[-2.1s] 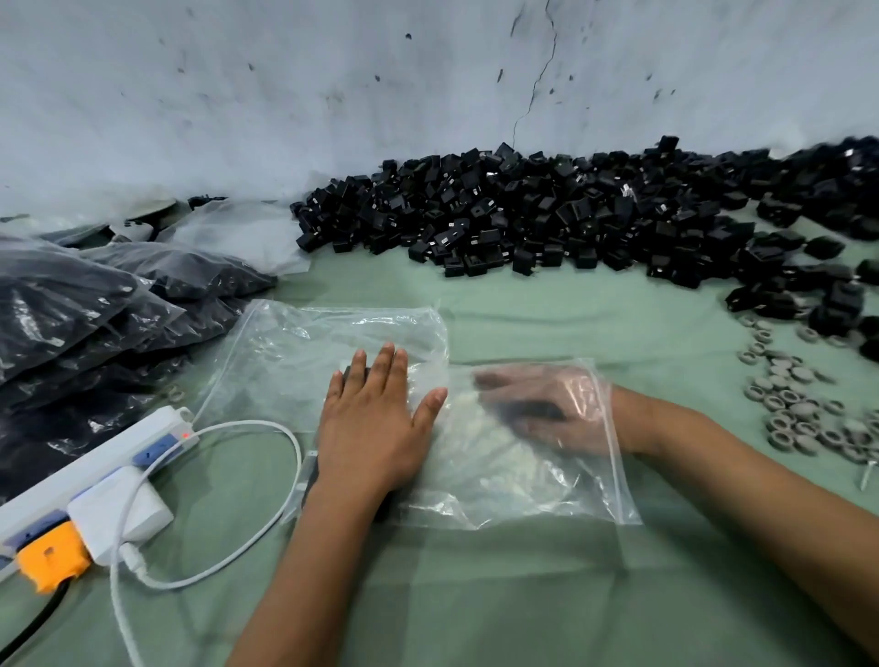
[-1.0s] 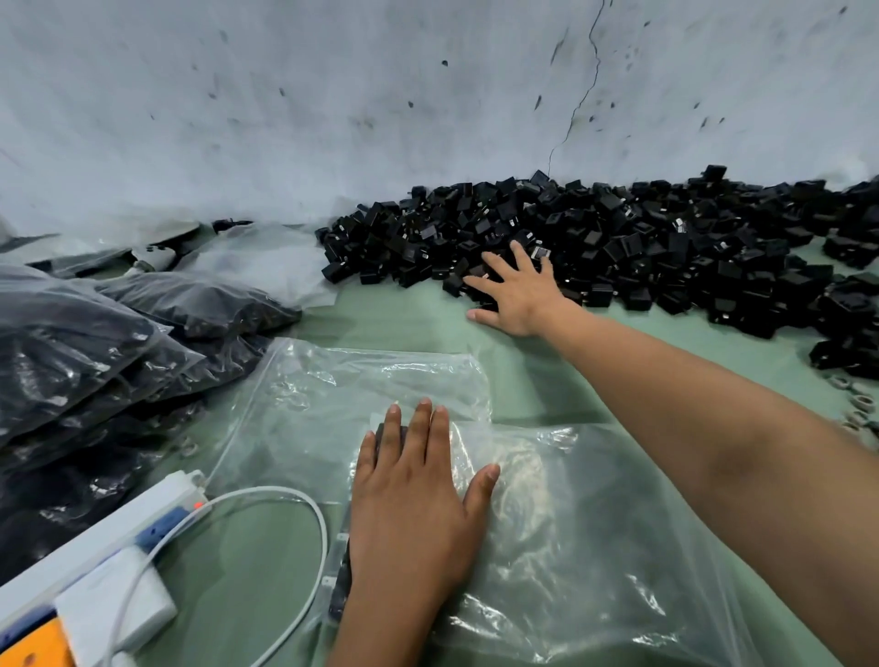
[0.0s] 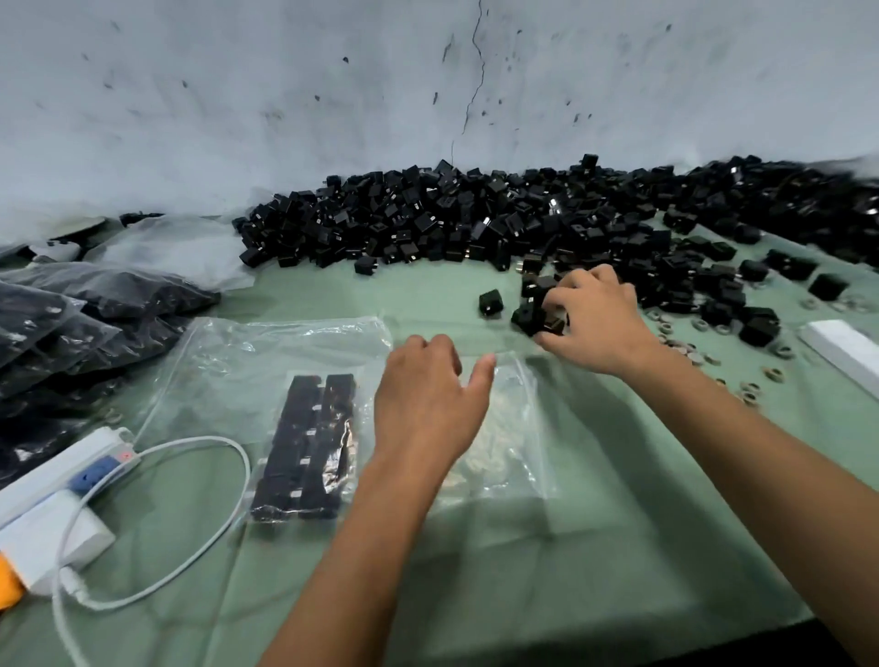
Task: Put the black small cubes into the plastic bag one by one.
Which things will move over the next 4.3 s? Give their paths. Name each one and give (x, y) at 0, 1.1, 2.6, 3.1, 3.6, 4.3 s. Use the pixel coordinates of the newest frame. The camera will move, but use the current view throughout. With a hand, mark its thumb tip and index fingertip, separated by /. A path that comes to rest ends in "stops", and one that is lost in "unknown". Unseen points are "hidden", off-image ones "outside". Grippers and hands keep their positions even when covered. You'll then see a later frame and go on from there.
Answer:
clear plastic zip bag: (398, 437) (408, 448) hidden hidden (413, 445) (418, 449)
small black cube: (549, 319) hidden hidden hidden (374, 498) (374, 498)
left hand: (490, 350)/(455, 368) (515, 365)/(500, 383) unknown
right hand: (533, 333)/(543, 313) (534, 424)/(526, 428) unknown

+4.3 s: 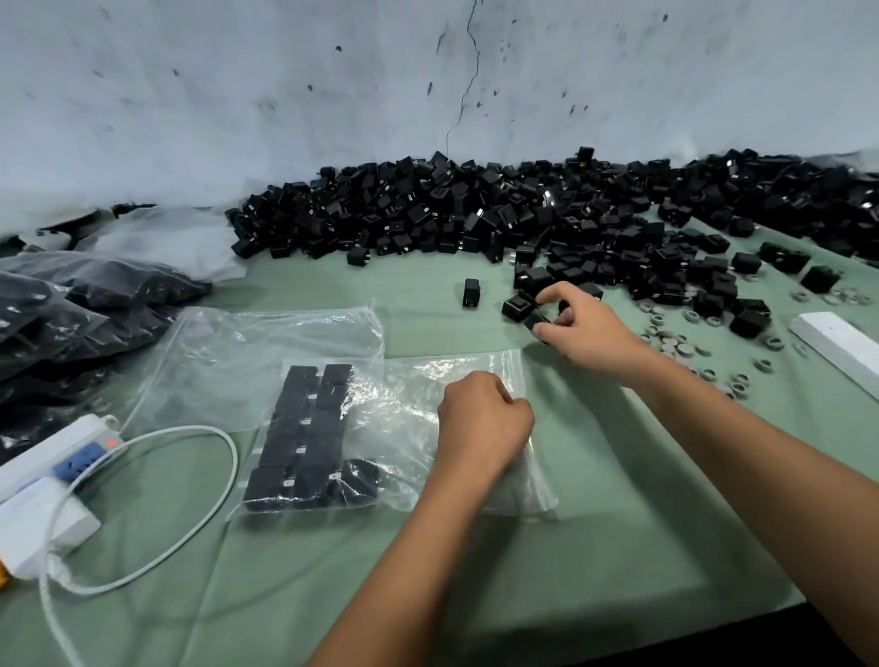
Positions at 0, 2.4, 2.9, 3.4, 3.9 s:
small black cube: (540, 320) hidden hidden (358, 450) (358, 450)

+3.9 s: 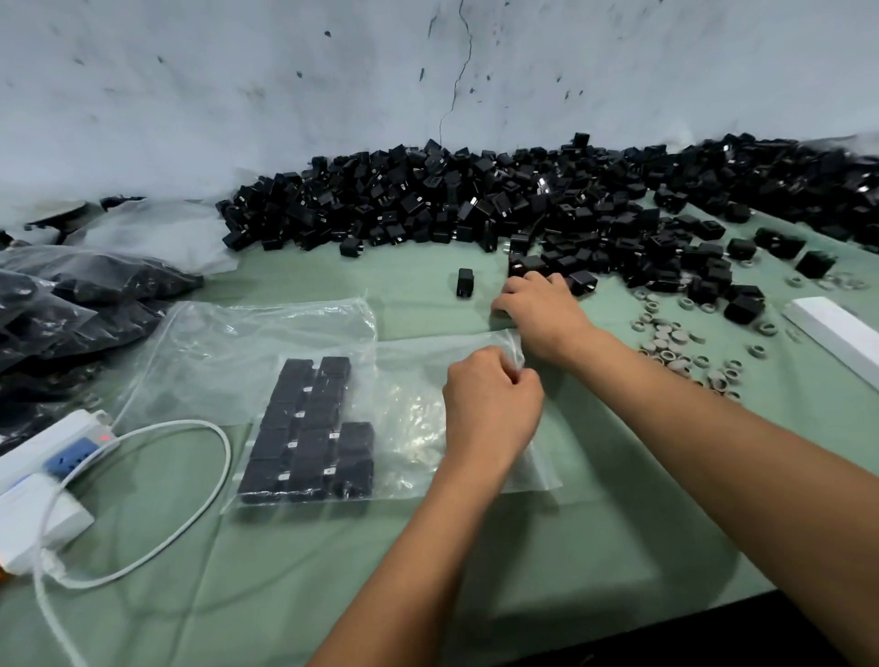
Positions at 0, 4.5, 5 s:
small black cube: (514, 303) hidden (372, 407)
left hand: (517, 375)/(515, 391) (523, 341)/(517, 357) (526, 343)/(519, 357)

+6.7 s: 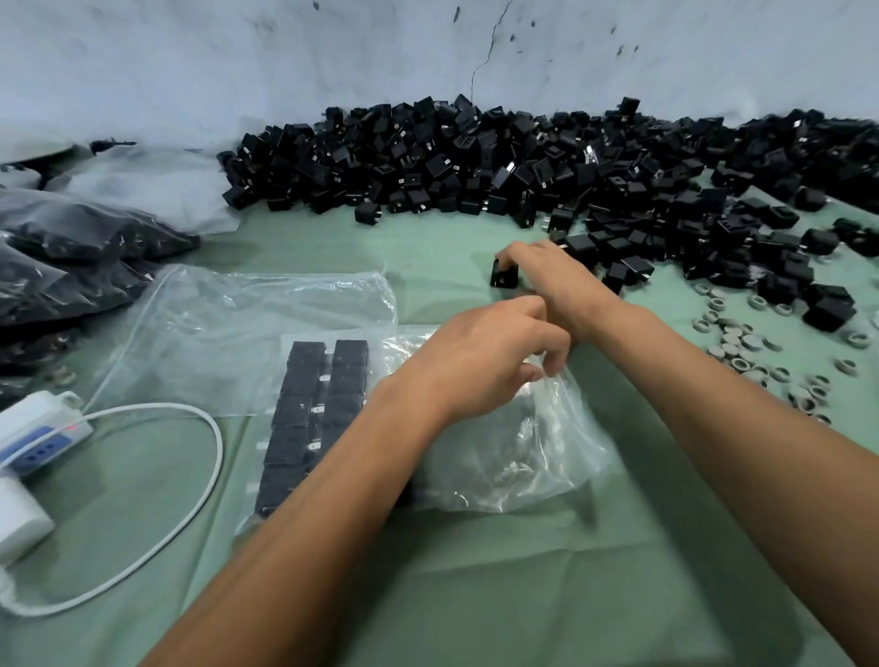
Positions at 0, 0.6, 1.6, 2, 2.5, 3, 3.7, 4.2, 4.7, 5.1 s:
clear plastic zip bag: (433, 424) (429, 425) (446, 405) (451, 406) (447, 406) (445, 405) (446, 406) (445, 408) (423, 423) (425, 425)
small black cube: (504, 272) (558, 372) (417, 374) (408, 369) (385, 374) (385, 370) (384, 377) stops
small black cube: hidden hidden hidden hidden hidden hidden hidden hidden (614, 272) (583, 321)
left hand: (542, 374)/(554, 370) (526, 350)/(534, 351) (348, 325)/(353, 320) (356, 343)/(361, 338) (355, 346)/(359, 343) (354, 347)/(358, 342) (352, 347)/(359, 344) (349, 340)/(349, 332) (536, 344)/(591, 316) (553, 341)/(570, 337)
right hand: (524, 294)/(505, 270) (560, 391)/(546, 380) (438, 374)/(423, 359) (424, 378)/(417, 363) (401, 389)/(386, 368) (396, 374)/(390, 363) (390, 377)/(381, 375) (462, 373)/(434, 369) (598, 281)/(608, 255) (574, 317)/(569, 292)

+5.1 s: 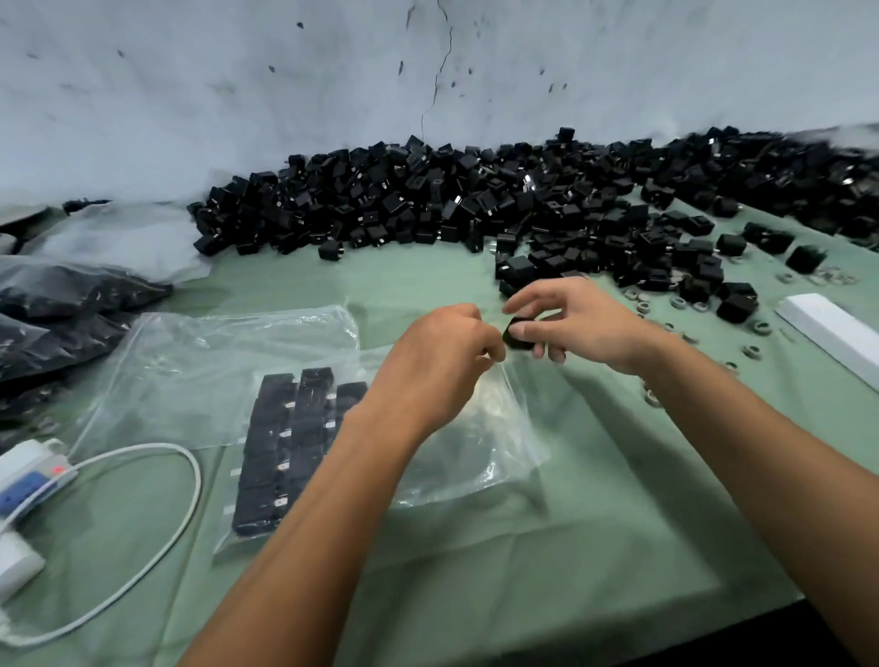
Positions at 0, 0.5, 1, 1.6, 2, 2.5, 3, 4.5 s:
clear plastic zip bag: (385, 437) (391, 431) (393, 424) (406, 422) (401, 419) (401, 424) (402, 427) (397, 430)
small black cube: (521, 333) (488, 350) (452, 369) (401, 383) (371, 370) (346, 375) (349, 376) hidden
left hand: (491, 353)/(506, 348) (483, 338)/(500, 334) (447, 325)/(456, 298) (357, 372)/(349, 376) (357, 376)/(347, 382) (333, 371)/(339, 361) (333, 368)/(338, 359) (410, 386)/(373, 336)
right hand: (512, 330)/(507, 309) (456, 416)/(467, 411) (422, 386)/(418, 379) (409, 395)/(402, 376) (383, 383)/(374, 362) (382, 373)/(368, 355) (381, 381)/(374, 373) (453, 382)/(435, 391)

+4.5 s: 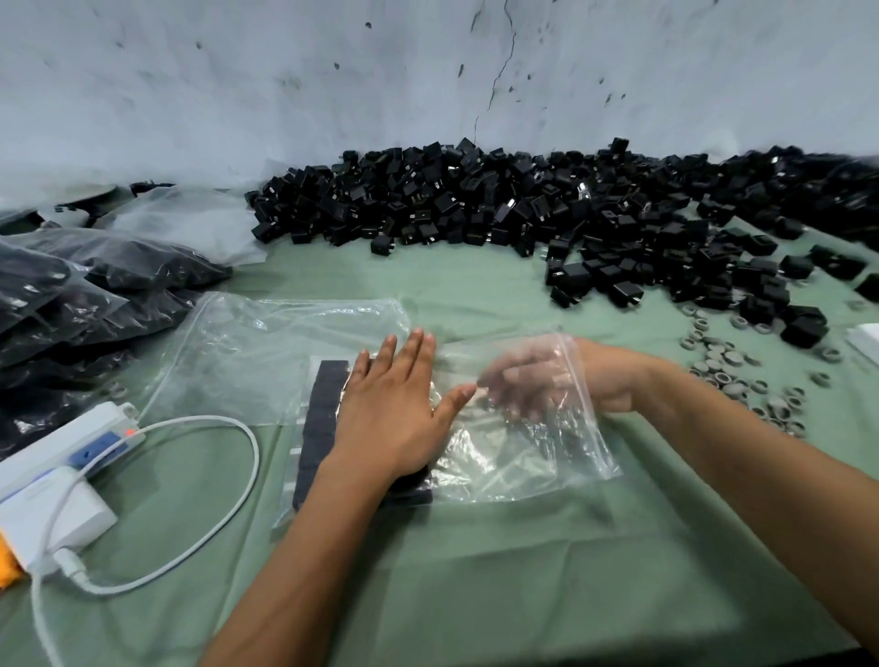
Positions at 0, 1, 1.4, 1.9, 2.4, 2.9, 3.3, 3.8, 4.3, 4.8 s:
small black cube: hidden (598, 370) (558, 407) (481, 453) (460, 467) (455, 476) stops
small black cube: hidden (575, 293) (575, 293) (575, 293) (575, 293) (575, 293) (575, 293) (571, 308) (609, 383) (497, 407)
left hand: (467, 381)/(429, 329) (547, 374)/(590, 338) (567, 367)/(581, 365) (570, 346)/(583, 346) (575, 333)/(583, 333) (571, 346)/(582, 345) (482, 359)/(489, 332) (461, 345)/(465, 344) (563, 370)/(577, 365) (574, 324)/(581, 327)
right hand: (507, 381)/(487, 389) (594, 391)/(584, 364) (563, 426)/(542, 408) (533, 475)/(488, 437) (461, 453)/(465, 453) (489, 446)/(470, 443) (597, 327)/(585, 330) (574, 319)/(559, 311) (583, 363)/(569, 383) (489, 420)/(478, 412)

